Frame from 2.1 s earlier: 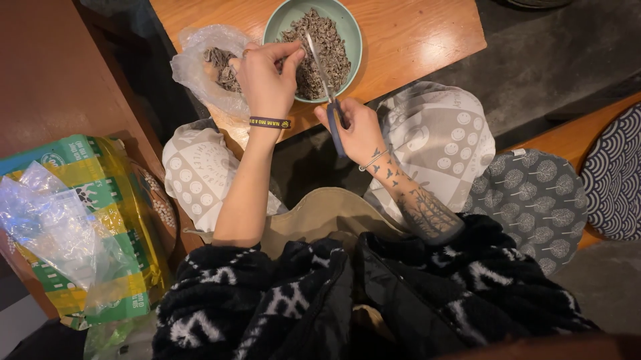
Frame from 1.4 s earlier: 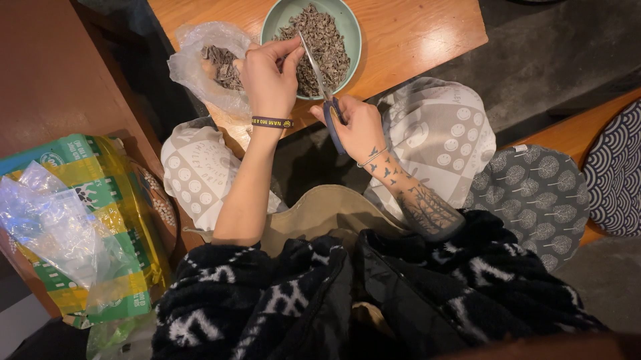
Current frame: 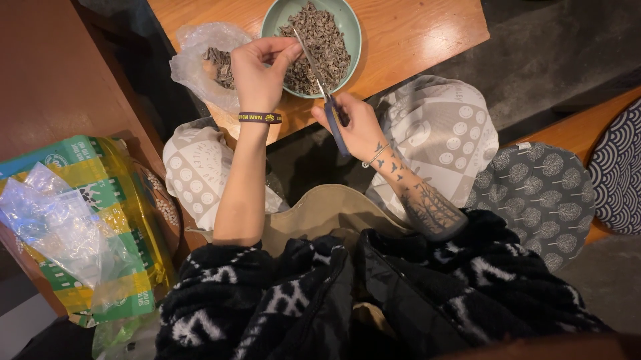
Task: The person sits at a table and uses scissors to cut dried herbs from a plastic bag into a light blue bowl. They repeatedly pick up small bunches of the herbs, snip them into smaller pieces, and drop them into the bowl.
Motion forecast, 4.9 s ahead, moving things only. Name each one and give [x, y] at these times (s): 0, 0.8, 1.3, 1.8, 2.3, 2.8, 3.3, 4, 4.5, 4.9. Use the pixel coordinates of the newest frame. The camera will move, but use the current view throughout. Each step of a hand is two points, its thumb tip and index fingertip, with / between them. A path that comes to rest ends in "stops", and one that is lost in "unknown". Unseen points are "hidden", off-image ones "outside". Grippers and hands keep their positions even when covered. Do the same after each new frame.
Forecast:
small bunch of dried herbs: hidden hidden hidden hidden hidden hidden [233, 69] [264, 19] [296, 19] [302, 21]
left hand: [301, 46]/[298, 44] [292, 44]/[291, 38] [300, 47]/[292, 31] [309, 38]/[293, 51] [237, 74]/[223, 87] [214, 79]/[226, 77] [230, 67]/[224, 69] [262, 24]/[260, 18] [293, 26]/[291, 18] [299, 30]/[295, 22]
right hand: [314, 110]/[331, 120] [314, 111]/[339, 122] [315, 110]/[345, 121] [319, 102]/[339, 122] [314, 100]/[337, 120] [315, 102]/[335, 119] [316, 101]/[335, 118] [313, 109]/[319, 120] [316, 96]/[319, 130] [327, 95]/[320, 134]

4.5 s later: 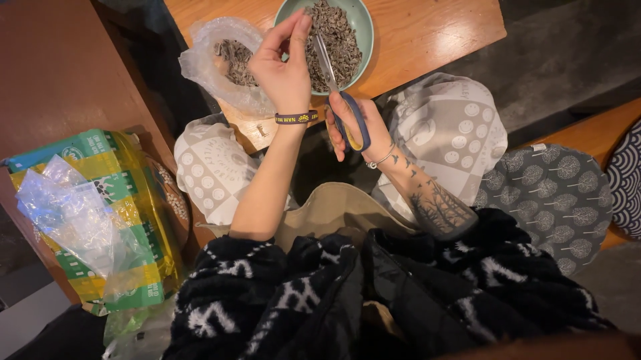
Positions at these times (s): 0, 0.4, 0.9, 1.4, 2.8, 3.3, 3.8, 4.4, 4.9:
small bunch of dried herbs: [309, 13] [314, 15] [304, 17] [306, 24] [305, 25] [311, 33] [314, 38] stops
left hand: [305, 20]/[303, 12] [311, 24]/[307, 16] [306, 28]/[302, 20] [310, 38]/[305, 30] [306, 37]/[308, 31] [316, 45]/[311, 38] stops
right hand: [327, 92]/[330, 126] [339, 90]/[330, 130] [321, 105]/[336, 109] [325, 105]/[355, 105] [327, 109]/[352, 108] [333, 104]/[362, 101] [340, 101]/[360, 108] [329, 105]/[359, 108] [333, 103]/[360, 110]

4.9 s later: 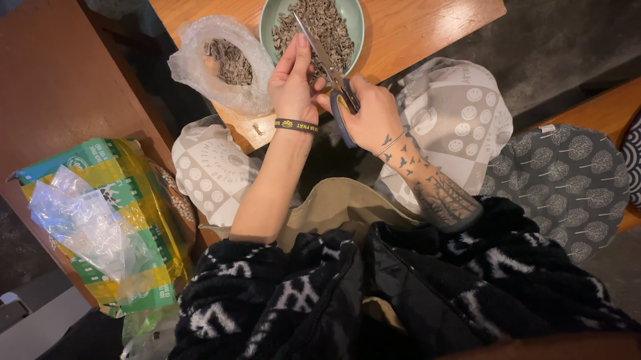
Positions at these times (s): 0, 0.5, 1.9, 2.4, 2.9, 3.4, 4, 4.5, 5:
blue-handled scissors: [335, 82] [334, 84] [327, 87] [327, 90] stops
small bunch of dried herbs: [301, 32] [299, 26] [293, 43] [292, 41] [295, 45] stops
left hand: [305, 40]/[302, 34] [303, 36]/[300, 28] [291, 44]/[292, 46] [286, 40]/[289, 40] [295, 45]/[291, 42] [292, 51]/[293, 48] [286, 50]/[289, 48] [287, 49]/[290, 49] [290, 47]/[290, 46]
right hand: [325, 97]/[354, 102] [321, 99]/[351, 113] [315, 105]/[341, 114] [316, 105]/[332, 115] [312, 107]/[326, 120] [314, 106]/[332, 118] [315, 104]/[333, 118] [310, 108]/[335, 124] [311, 110]/[336, 114]

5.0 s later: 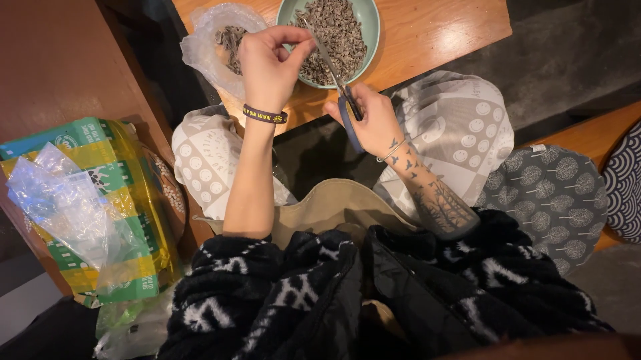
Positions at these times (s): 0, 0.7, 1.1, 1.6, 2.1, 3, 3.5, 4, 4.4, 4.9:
blue-handled scissors: [340, 89] [340, 88] [339, 90] [337, 93] [335, 92] [346, 76] [346, 79] [313, 119] [318, 120] [364, 71]
small bunch of dried herbs: hidden hidden hidden hidden hidden hidden hidden hidden [215, 106] outside
left hand: [312, 40]/[312, 40] [313, 37]/[306, 27] [312, 34]/[287, 23] [311, 39]/[290, 29] [311, 38]/[298, 23] [283, 53]/[309, 25] [214, 47]/[231, 57] [199, 106]/[205, 108] [219, 109]/[207, 111] [281, 4]/[280, 0]
right hand: [326, 105]/[350, 112] [331, 103]/[346, 112] [327, 102]/[356, 117] [325, 103]/[354, 127] [326, 102]/[338, 119] [339, 81]/[337, 113] [339, 85]/[337, 113] [305, 120]/[310, 142] [309, 123]/[314, 146] [355, 76]/[353, 103]

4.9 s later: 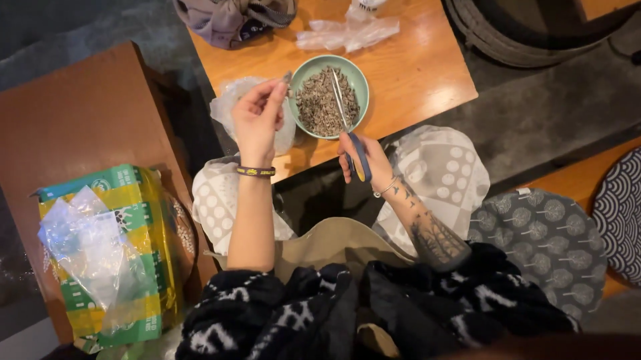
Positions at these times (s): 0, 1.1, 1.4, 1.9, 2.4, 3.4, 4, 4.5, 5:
small bunch of dried herbs: [286, 79] [319, 93] [317, 92] [318, 105] [318, 107] [315, 104] [319, 103] stops
left hand: [282, 83]/[281, 81] [318, 96]/[319, 93] [317, 96]/[315, 89] [316, 100]/[319, 98] [316, 101]/[318, 101] [312, 101]/[314, 98] [321, 106]/[318, 99] stops
right hand: [339, 132]/[339, 152] [336, 144]/[343, 152] [337, 144]/[345, 151] [333, 144]/[347, 156] [332, 147]/[345, 156] [331, 148]/[350, 161] [332, 150]/[355, 155] [333, 149]/[356, 157] [334, 150]/[347, 153]

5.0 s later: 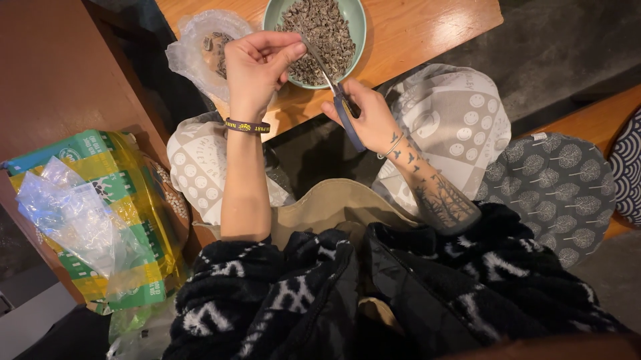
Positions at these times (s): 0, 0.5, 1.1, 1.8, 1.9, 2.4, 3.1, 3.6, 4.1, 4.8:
blue-handled scissors: [334, 89] [335, 88] [332, 88] [345, 82] [340, 84] [339, 82] [339, 83] [340, 82] [340, 83] [335, 86]
small bunch of dried herbs: [303, 43] [301, 42] [296, 22] [301, 21] [300, 21] [309, 31] [312, 34] [317, 38] [303, 35] [304, 43]
left hand: [304, 45]/[300, 39] [301, 42]/[296, 38] [298, 30]/[294, 17] [302, 32]/[298, 21] [301, 33]/[295, 21] [311, 38]/[310, 31] [314, 42]/[312, 33] [318, 45]/[313, 35] [301, 36]/[300, 35] [298, 40]/[301, 47]
right hand: [324, 105]/[341, 107] [322, 105]/[353, 118] [339, 90]/[328, 125] [336, 87]/[336, 109] [327, 95]/[337, 103] [324, 99]/[347, 103] [325, 100]/[354, 105] [326, 96]/[352, 106] [329, 97]/[342, 101] [323, 107]/[342, 106]

